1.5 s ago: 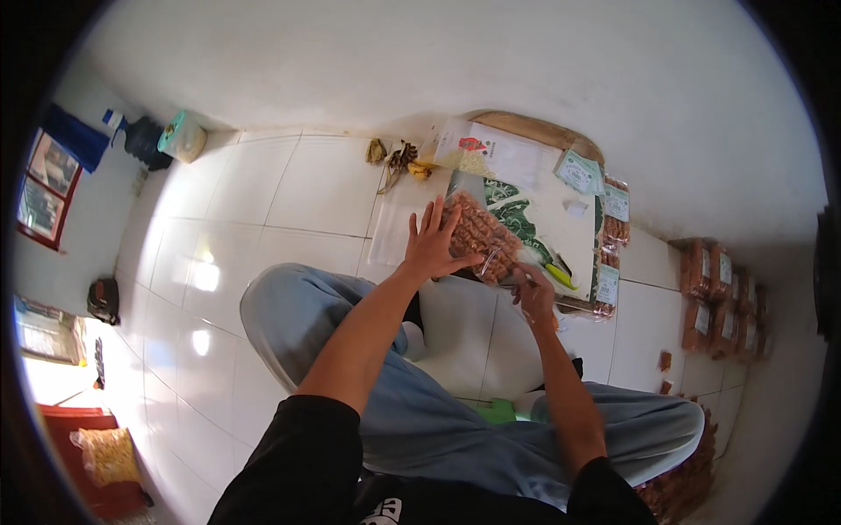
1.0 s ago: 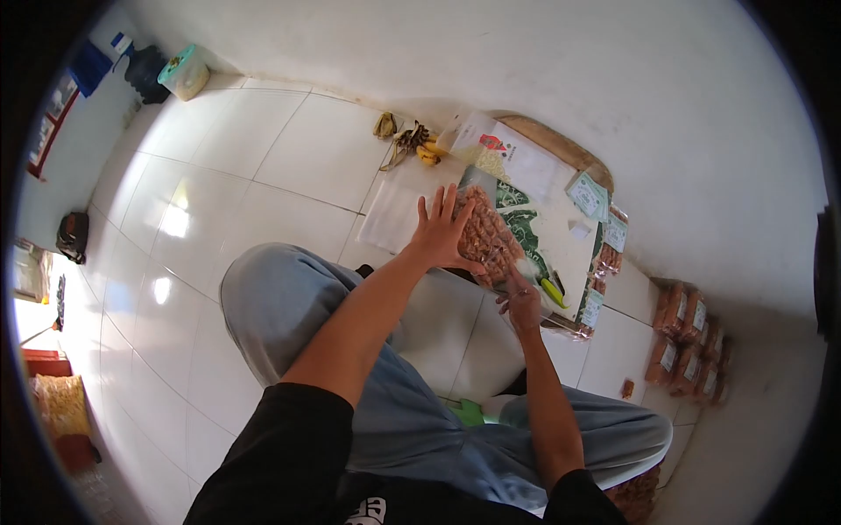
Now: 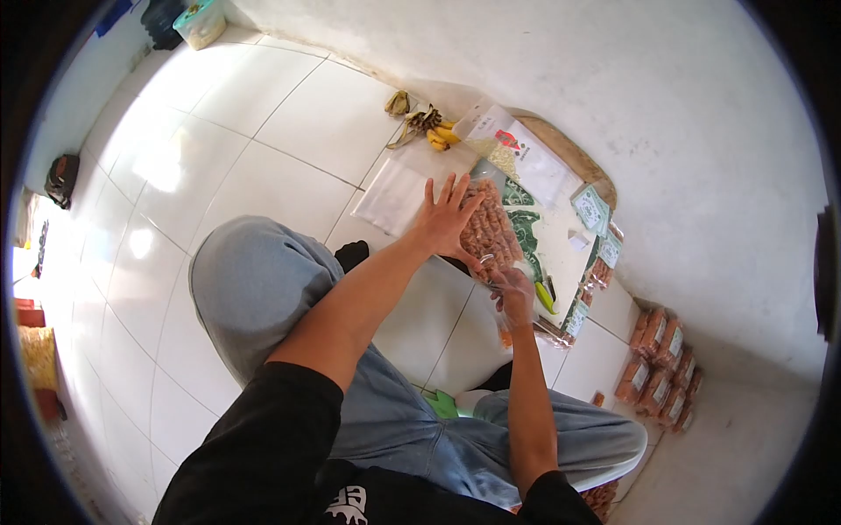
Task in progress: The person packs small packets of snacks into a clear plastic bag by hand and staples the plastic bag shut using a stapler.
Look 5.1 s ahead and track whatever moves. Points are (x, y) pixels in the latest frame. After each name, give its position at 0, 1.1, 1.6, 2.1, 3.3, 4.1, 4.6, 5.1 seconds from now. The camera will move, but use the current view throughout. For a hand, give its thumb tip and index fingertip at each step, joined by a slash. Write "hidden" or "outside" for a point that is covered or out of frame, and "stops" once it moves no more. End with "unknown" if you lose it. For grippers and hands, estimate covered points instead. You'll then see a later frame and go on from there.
left hand: (476, 270)/(480, 192) (486, 268)/(479, 190) (491, 264)/(480, 189) (483, 204)/(447, 177) (498, 289)/(491, 301) (499, 285)/(491, 296) (504, 282)/(487, 288) (507, 240)/(519, 222)
right hand: (496, 270)/(498, 271) (485, 282)/(489, 286) (490, 283)/(489, 282) (497, 270)/(499, 270) (490, 262)/(499, 258) (491, 271)/(497, 260) (504, 269)/(515, 252) (526, 291)/(520, 277)

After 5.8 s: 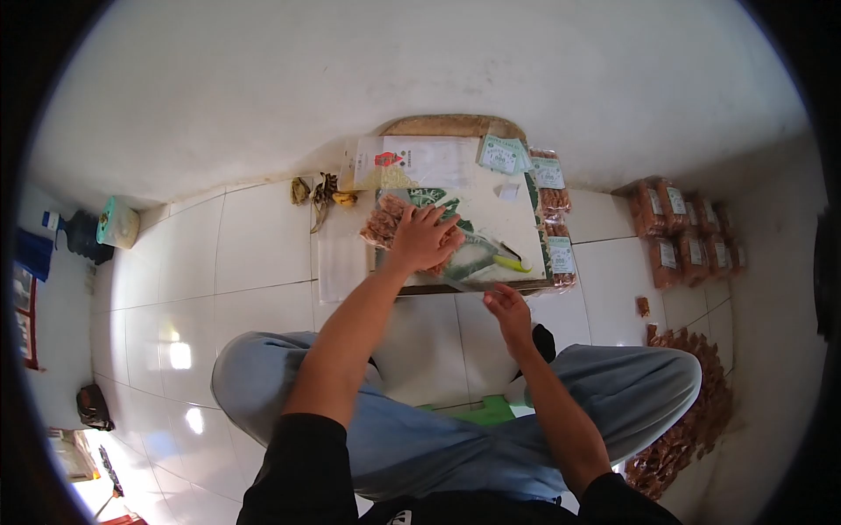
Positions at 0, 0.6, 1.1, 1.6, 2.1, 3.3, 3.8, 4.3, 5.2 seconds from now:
clear plastic bag of snack packets: (420, 241) (416, 241) (415, 237) (416, 237) (418, 238) (430, 241) (431, 245) (428, 246) (443, 205)
left hand: (458, 242)/(454, 217) (433, 285)/(442, 221) (436, 290)/(443, 220) (438, 289)/(443, 221) (439, 289)/(443, 221) (412, 270)/(419, 204) (414, 277)/(407, 211) (419, 267)/(388, 208) (450, 241)/(406, 186)
right hand: (493, 292)/(494, 287) (486, 274)/(463, 275) (457, 271)/(454, 279) (468, 268)/(456, 264) (466, 266)/(453, 262) (493, 234)/(490, 245) (512, 242)/(505, 252) (507, 238)/(512, 249) (470, 170)/(471, 165)

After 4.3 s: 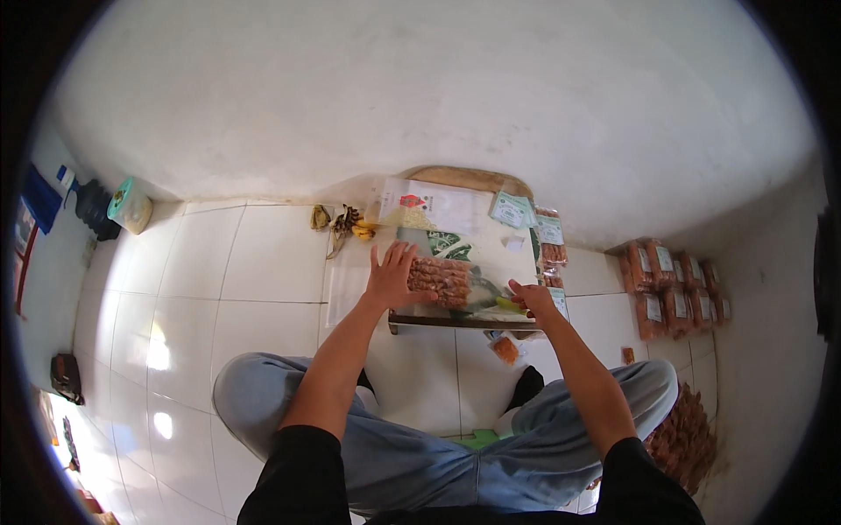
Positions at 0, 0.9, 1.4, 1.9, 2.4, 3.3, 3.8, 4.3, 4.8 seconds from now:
clear plastic bag of snack packets: (442, 282) (467, 243) (480, 245) (475, 256) (475, 260) (477, 258) (481, 257) (478, 252) (479, 274)
left hand: (434, 299)/(412, 243) (466, 276)/(434, 225) (474, 268)/(463, 243) (461, 284)/(457, 257) (463, 283)/(454, 254) (469, 273)/(464, 259) (472, 273)/(466, 258) (471, 273)/(462, 255) (481, 273)/(470, 257)
right hand: (511, 281)/(514, 293) (496, 215)/(497, 211) (517, 219)/(515, 217) (492, 224)/(495, 233) (495, 254)/(498, 258) (493, 235)/(493, 237) (532, 188)/(533, 181) (525, 182)/(524, 181) (458, 224)/(477, 224)

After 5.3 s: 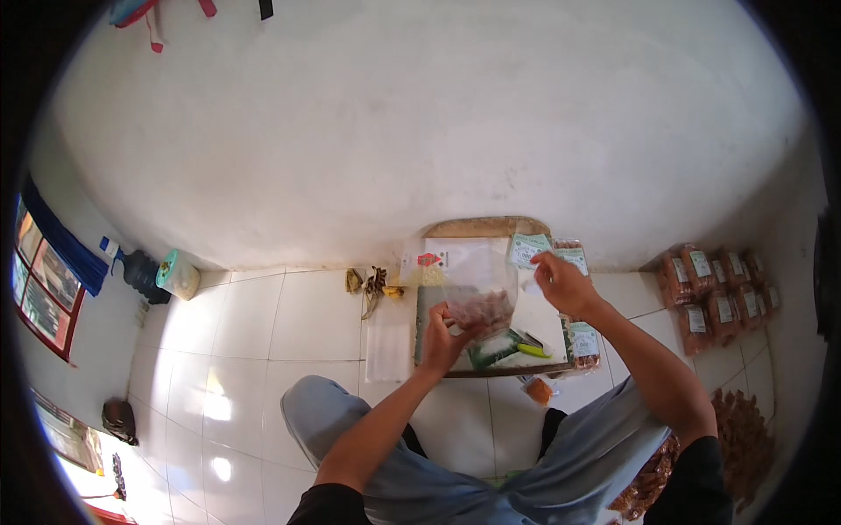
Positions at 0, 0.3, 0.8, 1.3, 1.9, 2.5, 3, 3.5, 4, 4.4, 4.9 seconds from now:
left hand: (482, 328)/(449, 305) (483, 327)/(456, 305) (485, 325)/(473, 299) (482, 327)/(481, 296) stops
right hand: (538, 268)/(540, 256) (533, 296)/(534, 254) (514, 305)/(519, 291) (521, 295)/(519, 287) (492, 278)/(499, 256) (482, 288)/(478, 271) (476, 295)/(480, 272) (502, 295)/(502, 281) (494, 283)/(492, 267) (520, 303)/(524, 282) (507, 304)/(508, 283)

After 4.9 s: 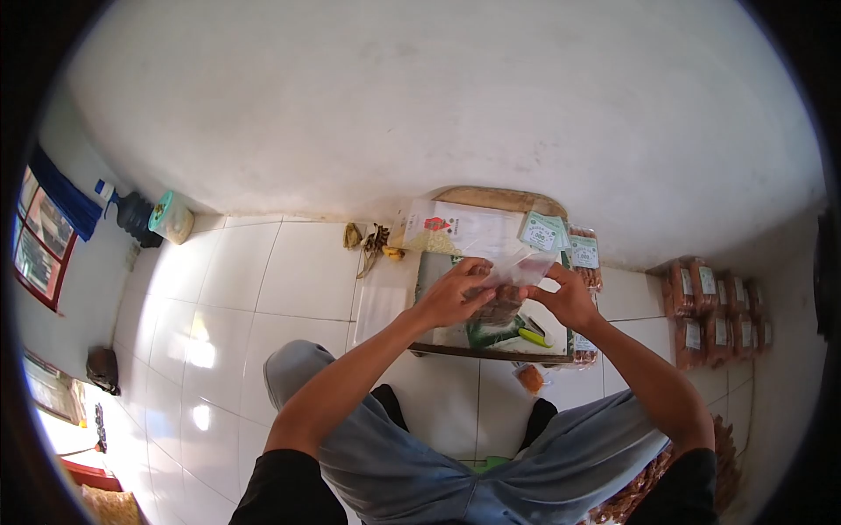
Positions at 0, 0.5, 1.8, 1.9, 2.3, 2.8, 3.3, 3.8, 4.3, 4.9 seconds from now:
right hand: (523, 289)/(526, 266) (542, 254)/(537, 249) (526, 279)/(530, 265) (535, 276)/(538, 269) (519, 234)/(532, 236) (538, 275)/(543, 270) (547, 267)/(537, 262) (522, 271)/(529, 262) (530, 276)/(545, 276) (520, 299)/(531, 270)

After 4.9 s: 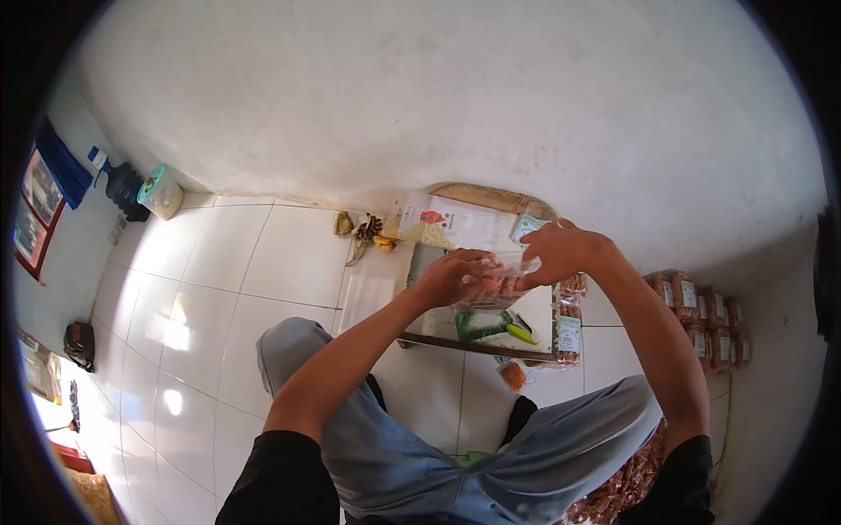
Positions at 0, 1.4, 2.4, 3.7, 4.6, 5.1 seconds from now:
left hand: (490, 284)/(497, 273) (491, 279)/(497, 272) (500, 280)/(495, 258) (502, 266)/(503, 263) (487, 261)/(489, 258) (482, 260)/(485, 258)
right hand: (518, 289)/(528, 264) (536, 270)/(533, 247) (541, 261)/(539, 252) (536, 247)/(538, 224) (527, 258)/(529, 250) (514, 277)/(513, 262)

